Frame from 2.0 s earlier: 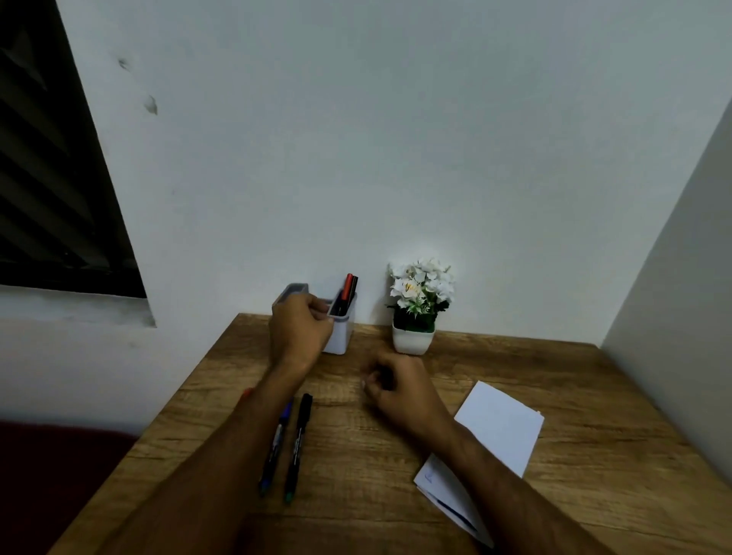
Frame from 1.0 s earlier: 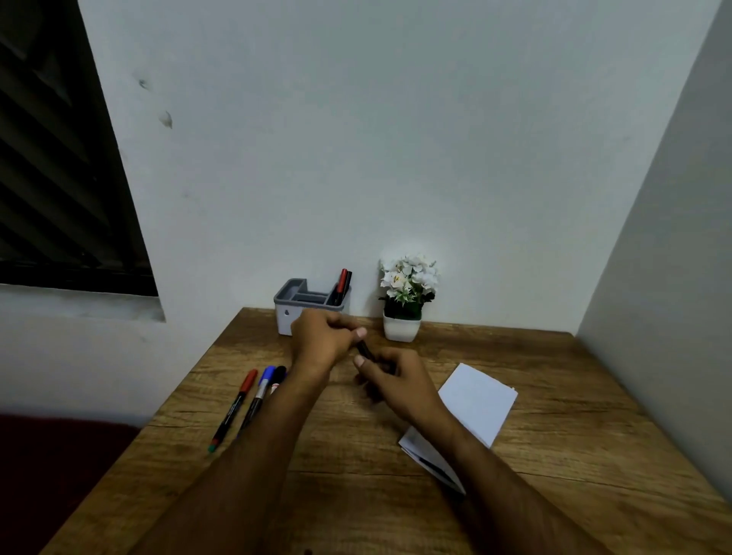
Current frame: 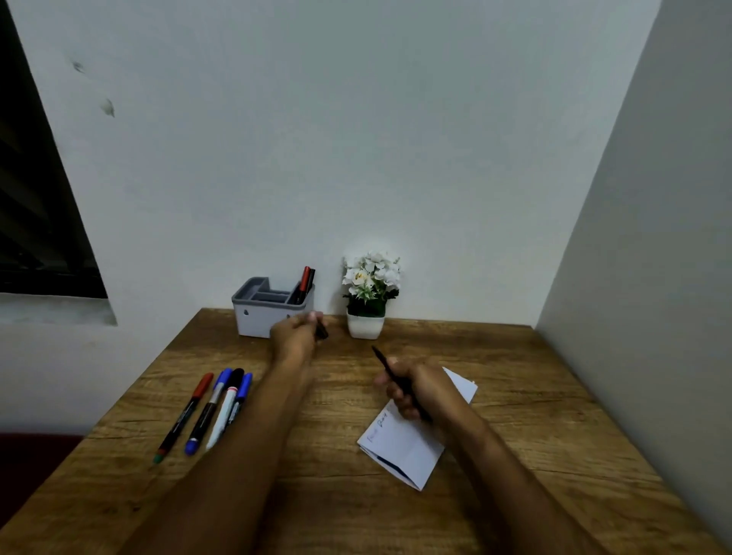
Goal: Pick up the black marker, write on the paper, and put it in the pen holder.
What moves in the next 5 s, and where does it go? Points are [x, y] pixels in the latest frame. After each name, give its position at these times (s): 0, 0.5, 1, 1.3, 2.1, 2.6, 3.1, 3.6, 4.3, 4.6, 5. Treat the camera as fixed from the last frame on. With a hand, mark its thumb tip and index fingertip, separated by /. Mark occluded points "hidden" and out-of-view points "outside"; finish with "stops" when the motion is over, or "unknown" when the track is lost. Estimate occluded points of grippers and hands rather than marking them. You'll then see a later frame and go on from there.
black marker with green end: [401, 383] [420, 339] [442, 367] [443, 386] [429, 387] [431, 383] [433, 380] [435, 379] [444, 377] [442, 372] [439, 367]
slim black marker cap: [321, 330] [364, 368] [357, 373] [357, 373] [357, 373] [357, 373] [357, 373] [357, 373] [357, 373] [360, 372] [364, 369]
left hand: [313, 316]/[324, 319] [368, 365]/[354, 358] [386, 406]/[394, 384] [382, 410]/[392, 377] [383, 407]/[393, 376] [384, 408]/[394, 376] [384, 408]/[392, 376] [384, 409]/[392, 379] [384, 410]/[391, 378] [380, 386]/[385, 362] [357, 376]/[370, 375]
right hand: [390, 361]/[378, 385] [421, 349]/[406, 339] [416, 368]/[419, 378] [418, 395]/[407, 390] [402, 403]/[398, 399] [405, 399]/[401, 400] [408, 396]/[403, 396] [409, 394]/[404, 393] [415, 385]/[410, 384] [412, 377]/[406, 375] [410, 372]/[405, 370]

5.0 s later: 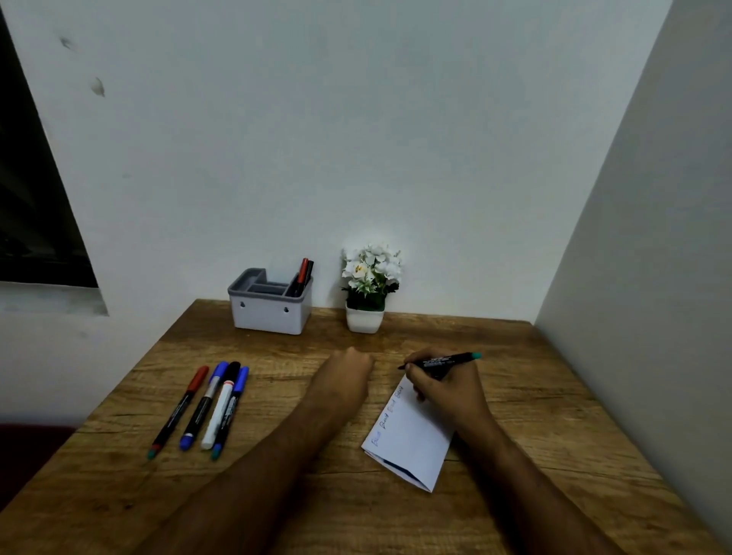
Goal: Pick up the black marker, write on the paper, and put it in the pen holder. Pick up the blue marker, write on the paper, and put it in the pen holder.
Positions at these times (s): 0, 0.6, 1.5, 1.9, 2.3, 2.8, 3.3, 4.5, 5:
black marker with green end: [440, 363] [428, 376] [409, 365] [354, 338] [281, 259] [299, 278] stops
slim black marker cap: [363, 364] [370, 360] [370, 359] [323, 326] [273, 230] [301, 264] stops
blue marker with black barrel: [230, 412] [230, 412] [230, 412] [230, 412] hidden hidden hidden hidden [340, 377]
blue marker cap: [241, 378] [241, 378] [241, 378] [241, 378] hidden hidden hidden hidden [325, 343]
left hand: [356, 370]/[369, 370] [368, 355]/[365, 351] [368, 364]/[362, 349] [326, 335]/[318, 320] [274, 245]/[266, 223] [285, 271]/[286, 252] [277, 302]/[281, 288] [283, 369]/[287, 363] [314, 347]/[324, 334]
right hand: [410, 367]/[405, 365] [401, 362]/[386, 354] [375, 355]/[389, 368] [331, 347]/[341, 335] [313, 353]/[311, 348] [318, 352]/[317, 349] [311, 364]/[306, 361] [321, 388]/[317, 385] [332, 365]/[329, 370]

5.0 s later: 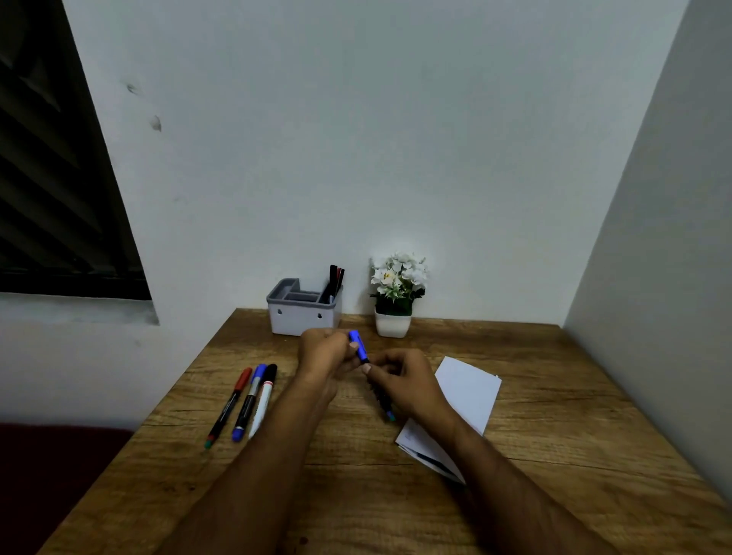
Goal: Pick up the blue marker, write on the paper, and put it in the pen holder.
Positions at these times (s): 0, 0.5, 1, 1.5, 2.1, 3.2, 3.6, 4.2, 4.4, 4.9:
blue marker with black barrel: [373, 377] [382, 360] [429, 364] [461, 334] [475, 373] [465, 372] stops
blue marker cap: [358, 344] [369, 345] [376, 365] [376, 369] stops
folded white paper: [455, 413] [455, 413] [455, 413] [455, 413] [451, 431] [443, 431] stops
left hand: [348, 349]/[357, 337] [369, 342]/[375, 336] [385, 372]/[373, 359] [404, 386]/[420, 386] [421, 410]/[430, 381] [411, 409]/[426, 380] stops
right hand: [365, 365]/[362, 370] [388, 353]/[387, 380] [421, 350]/[415, 361] [456, 350]/[448, 335] [455, 374]/[446, 371] [442, 386]/[436, 388] [441, 386]/[435, 386] [441, 387]/[435, 391] [443, 384]/[437, 389] [444, 380]/[437, 384]

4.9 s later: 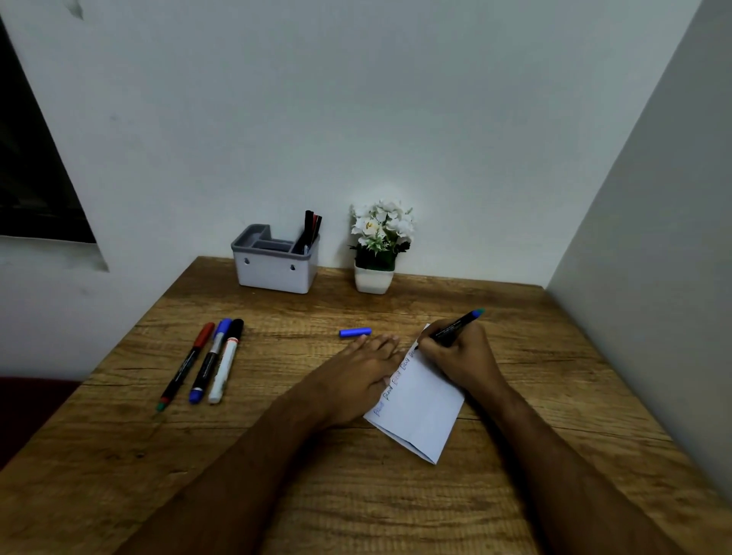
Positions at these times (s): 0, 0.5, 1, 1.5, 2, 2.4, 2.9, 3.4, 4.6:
blue marker with black barrel: [451, 328] [451, 328] [459, 325] [455, 345] [461, 325] [461, 322] [421, 332] [396, 320] [298, 233]
blue marker cap: [356, 332] [356, 332] [356, 332] [356, 332] [367, 332] [362, 310] [364, 319] [358, 310] [296, 217]
folded white paper: [421, 395] [421, 394] [422, 394] [411, 408] [415, 403] stops
left hand: [390, 370]/[408, 338] [390, 370]/[407, 339] [389, 370]/[408, 341] [371, 366]/[404, 348] [356, 331]/[366, 327] [356, 315]/[366, 311] [360, 326]/[363, 312] [360, 325]/[362, 305] [285, 225]/[285, 205]
right hand: [426, 340]/[418, 344] [425, 340]/[419, 343] [433, 336]/[429, 343] [430, 359]/[429, 369] [436, 336]/[429, 339] [436, 318]/[430, 317] [394, 327]/[391, 324] [370, 317]/[381, 321] [315, 289]/[308, 286]

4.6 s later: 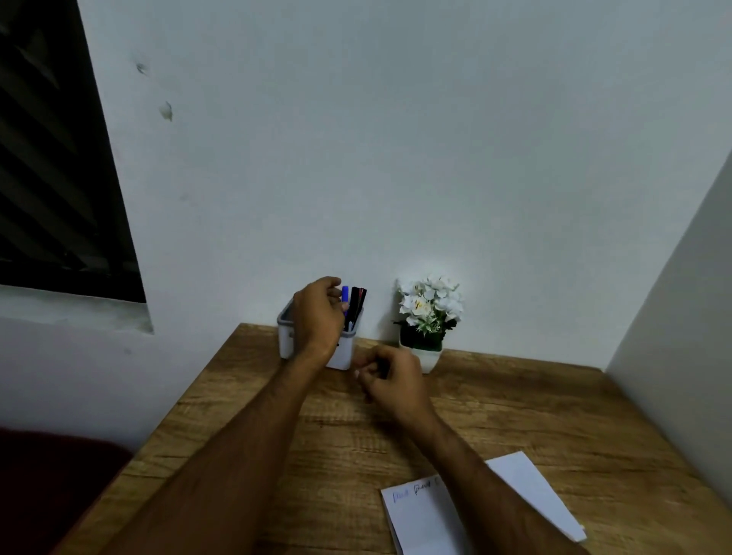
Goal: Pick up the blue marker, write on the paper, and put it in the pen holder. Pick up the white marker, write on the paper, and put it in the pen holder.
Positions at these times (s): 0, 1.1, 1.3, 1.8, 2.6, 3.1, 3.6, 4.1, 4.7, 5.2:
white marker: hidden [276, 494] [314, 462] [418, 421] [522, 441] [554, 448] [545, 446] [532, 443] [531, 445] [539, 445]
thick black marker cap: hidden hidden hidden [393, 408] [428, 438] [406, 430] [386, 423] stops
left hand: [333, 302]/[334, 282] [290, 401]/[296, 392] [327, 409]/[321, 399] [395, 398]/[400, 399] [432, 418]/[435, 427] [406, 421]/[404, 406] [443, 482]/[466, 458] [424, 471]/[468, 463] [422, 467]/[460, 457] [421, 467]/[461, 458]
right hand: [361, 371]/[355, 369] [362, 415]/[361, 413] [373, 419]/[371, 413] [400, 416]/[402, 409] [492, 429]/[484, 423] [522, 459]/[519, 470] [517, 460]/[516, 471] [503, 457]/[505, 467] [498, 460]/[505, 473] [506, 457]/[512, 471]

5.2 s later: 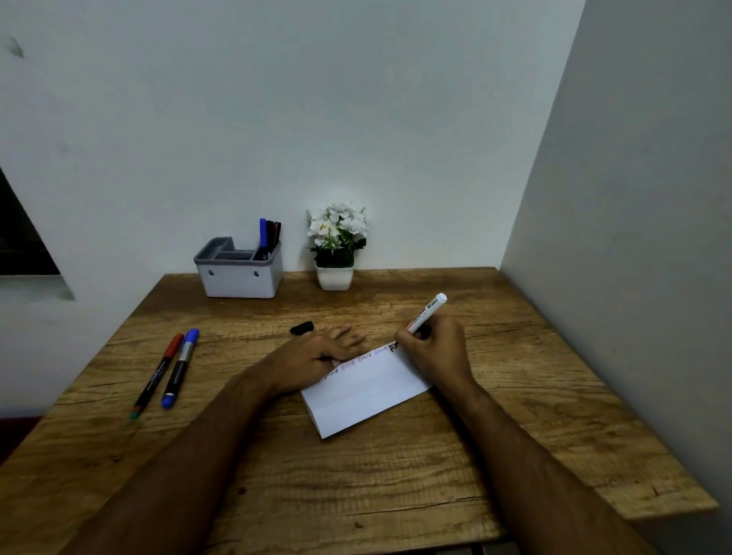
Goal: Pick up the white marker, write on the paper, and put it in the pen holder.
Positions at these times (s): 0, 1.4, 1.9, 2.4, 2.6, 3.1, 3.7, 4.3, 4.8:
white marker: [422, 318] [427, 317] [435, 305] [394, 298] [376, 301] [369, 303] [357, 308] [363, 304] [281, 286]
thick black marker cap: [302, 328] [302, 328] [302, 328] [303, 328] [303, 327] [306, 321] [310, 312] [327, 303] [260, 272]
left hand: [336, 356]/[367, 343] [336, 354]/[368, 341] [340, 354]/[363, 336] [302, 322]/[307, 298] [300, 333]/[314, 321] [295, 322]/[296, 319] [312, 314]/[314, 306] [326, 302]/[324, 300] [258, 267]/[252, 260]
right hand: [401, 334]/[405, 343] [406, 331]/[410, 340] [410, 316]/[410, 328] [372, 306]/[373, 313] [355, 310]/[356, 317] [344, 310]/[348, 313] [335, 303]/[328, 306] [339, 294]/[347, 310] [308, 300]/[306, 294]

